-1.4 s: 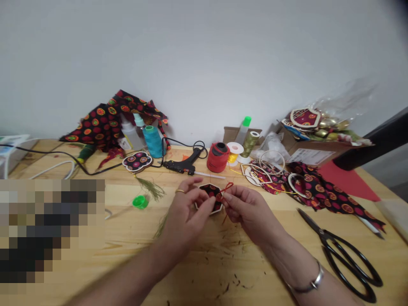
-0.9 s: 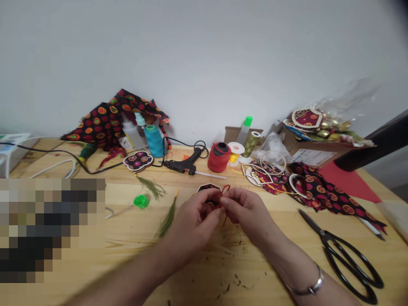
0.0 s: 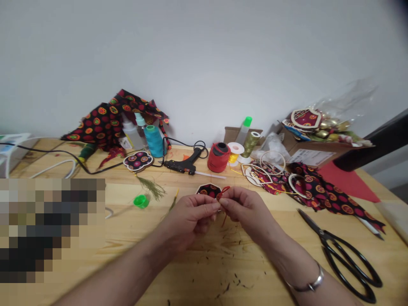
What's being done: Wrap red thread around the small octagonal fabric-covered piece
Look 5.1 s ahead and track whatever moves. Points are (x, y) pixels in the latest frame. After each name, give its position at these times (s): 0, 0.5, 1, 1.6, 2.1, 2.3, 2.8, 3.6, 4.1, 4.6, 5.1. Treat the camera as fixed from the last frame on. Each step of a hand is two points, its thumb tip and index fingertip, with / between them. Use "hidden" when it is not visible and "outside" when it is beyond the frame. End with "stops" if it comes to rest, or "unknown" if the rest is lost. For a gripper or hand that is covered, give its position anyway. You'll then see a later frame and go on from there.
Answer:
left hand: (221, 205)/(218, 210) (219, 203)/(217, 206) (217, 201)/(217, 203) (217, 199)/(219, 201) (214, 196)/(214, 198) (213, 195)/(212, 197) (219, 199)/(221, 204) (222, 204)/(223, 208) (219, 202)/(221, 206) (223, 209)/(225, 213) (224, 212)/(233, 215)
right hand: (221, 201)/(223, 204) (220, 201)/(222, 205) (224, 198)/(218, 207) (220, 202)/(220, 210) (213, 220)/(212, 226) (215, 223)/(213, 226) (221, 194)/(215, 206) (222, 199)/(223, 205) (225, 195)/(226, 203) stops

